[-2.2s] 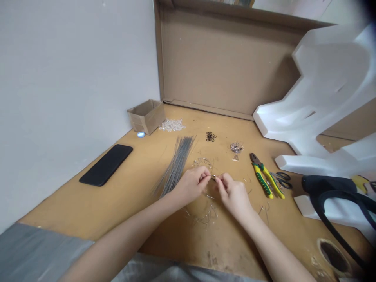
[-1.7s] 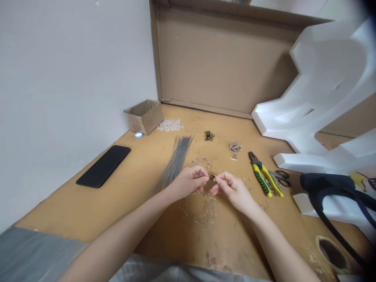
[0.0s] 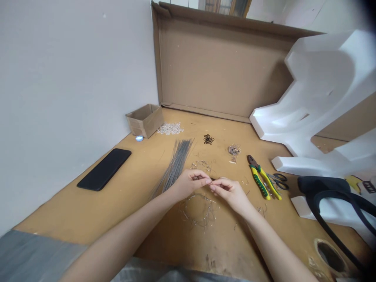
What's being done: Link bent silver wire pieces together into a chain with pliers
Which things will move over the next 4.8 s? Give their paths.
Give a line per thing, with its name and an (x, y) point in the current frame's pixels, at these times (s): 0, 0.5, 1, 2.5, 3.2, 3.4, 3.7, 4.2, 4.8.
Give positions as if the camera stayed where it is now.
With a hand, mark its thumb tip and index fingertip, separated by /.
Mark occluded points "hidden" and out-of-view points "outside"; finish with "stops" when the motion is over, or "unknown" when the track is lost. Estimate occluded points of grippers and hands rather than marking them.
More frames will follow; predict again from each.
yellow-handled needle-nose pliers: hidden hidden hidden (224, 188) (224, 183) (224, 183) (225, 184) (227, 187) (232, 189)
bent silver wire piece: (211, 183) (211, 182) (210, 182) (202, 175) (201, 177) (201, 177) (202, 177) (204, 181) (210, 189)
left hand: (212, 182)/(211, 184) (211, 178)/(209, 181) (211, 180)/(210, 180) (201, 169)/(200, 172) (201, 169)/(200, 172) (202, 170)/(201, 172) (203, 171)/(201, 172) (206, 175)/(203, 178) (212, 187)/(211, 190)
right hand: (210, 187)/(209, 188) (211, 187)/(210, 190) (209, 185)/(207, 188) (225, 192)/(221, 192) (228, 187)/(223, 176) (229, 187)/(223, 177) (230, 187)/(223, 177) (230, 189)/(228, 182) (235, 192)/(244, 195)

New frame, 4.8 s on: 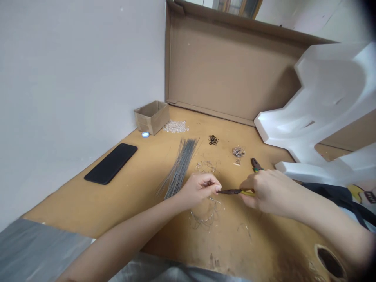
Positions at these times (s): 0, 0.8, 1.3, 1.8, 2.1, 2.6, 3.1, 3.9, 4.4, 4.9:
yellow-handled needle-nose pliers: (241, 191) (249, 187) (249, 184) (233, 189) (231, 190) (231, 190) (230, 190) (230, 189) (230, 190) (237, 192)
bent silver wire piece: (219, 190) (218, 183) (215, 179) (211, 186) (211, 187) (211, 186) (210, 186) (210, 186) (210, 186) (213, 185)
left hand: (221, 188)/(219, 191) (216, 191)/(214, 191) (214, 187)/(209, 187) (214, 183)/(209, 185) (215, 183)/(210, 185) (215, 183)/(211, 184) (214, 182)/(211, 184) (214, 182)/(210, 183) (213, 181)/(211, 183) (218, 183)/(213, 184)
right hand: (244, 195)/(252, 198) (254, 188)/(260, 196) (252, 186)/(248, 177) (243, 192)/(234, 183) (243, 191)/(232, 184) (243, 192)/(232, 186) (244, 192)/(232, 185) (244, 192)/(231, 186) (243, 192)/(232, 185) (238, 193)/(235, 190)

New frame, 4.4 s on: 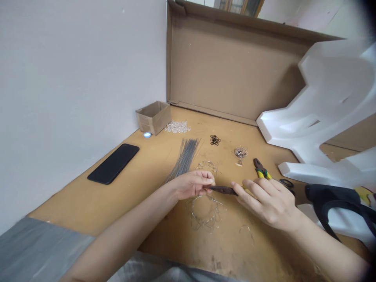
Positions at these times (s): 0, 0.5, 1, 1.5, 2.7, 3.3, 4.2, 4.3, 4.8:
yellow-handled needle-nose pliers: (232, 190) (239, 193) (240, 193) (236, 187) hidden hidden (237, 188) stops
bent silver wire piece: (211, 186) (215, 186) (216, 187) (211, 185) (220, 183) (218, 184) (222, 178) stops
left hand: (214, 182)/(212, 183) (219, 183)/(214, 185) (219, 183)/(215, 185) (207, 185)/(206, 188) (215, 184)/(214, 194) (215, 183)/(212, 192) (217, 181)/(217, 192) (217, 179)/(217, 192) (217, 182)/(215, 184)
right hand: (245, 193)/(234, 186) (240, 194)/(237, 191) (239, 197)/(237, 199) (236, 190)/(237, 186) (228, 184)/(222, 183) (227, 188)/(218, 185) (228, 183)/(225, 186) (229, 183)/(225, 185) (228, 185)/(225, 191)

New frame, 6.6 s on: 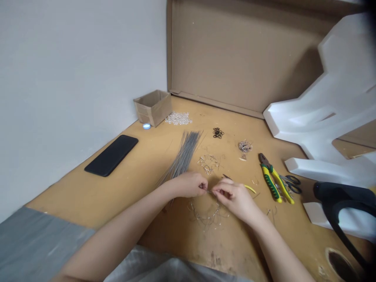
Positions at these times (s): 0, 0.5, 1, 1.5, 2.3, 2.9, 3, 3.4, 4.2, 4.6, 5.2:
left hand: (204, 192)/(205, 194) (204, 192)/(205, 195) (206, 192)/(207, 196) (207, 191)/(205, 195) (206, 191)/(203, 195) (206, 192)/(203, 196) (205, 191)/(202, 196) (205, 191)/(200, 196) (210, 196)/(207, 190) (213, 193)/(212, 190) (216, 194)/(211, 193)
right hand: (215, 192)/(212, 195) (216, 192)/(213, 197) (218, 188)/(218, 193) (218, 189)/(218, 193) (217, 190)/(216, 193) (217, 193)/(215, 192) (218, 192)/(215, 191) (225, 196)/(219, 197) (220, 191)/(219, 193) (218, 191)/(216, 192) (217, 192)/(215, 193)

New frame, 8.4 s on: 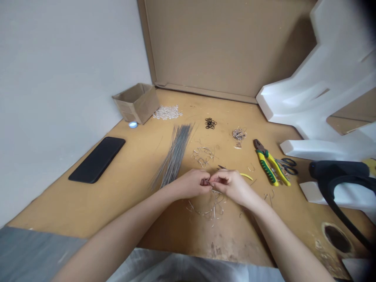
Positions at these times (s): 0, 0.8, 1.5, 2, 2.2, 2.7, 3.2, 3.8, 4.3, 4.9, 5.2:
bent silver wire piece: (210, 183) (208, 183) (209, 182) (210, 185) (210, 186) (210, 184) (211, 184) (212, 184) (207, 189) stops
silver wire chain: (206, 206) (207, 206) (206, 205) (207, 206) (207, 206) (208, 206) (209, 207) (210, 208) (207, 211) (208, 214) (208, 214)
left hand: (209, 188)/(205, 188) (208, 187)/(209, 184) (208, 187)/(206, 187) (207, 185)/(209, 186) (206, 184)/(209, 185) (207, 181)/(210, 182) (209, 183)/(212, 183) (209, 184)/(211, 186) (198, 191)/(198, 194) (203, 191)/(202, 193) (200, 191)/(200, 195)
right hand: (213, 184)/(210, 185) (211, 184)/(207, 185) (211, 181)/(210, 182) (215, 189)/(215, 188) (215, 189)/(215, 190) (217, 190)/(213, 188) (217, 189)/(212, 184) (212, 186)/(214, 190) (216, 190)/(212, 191) (211, 190)/(215, 196) (213, 189)/(211, 194)

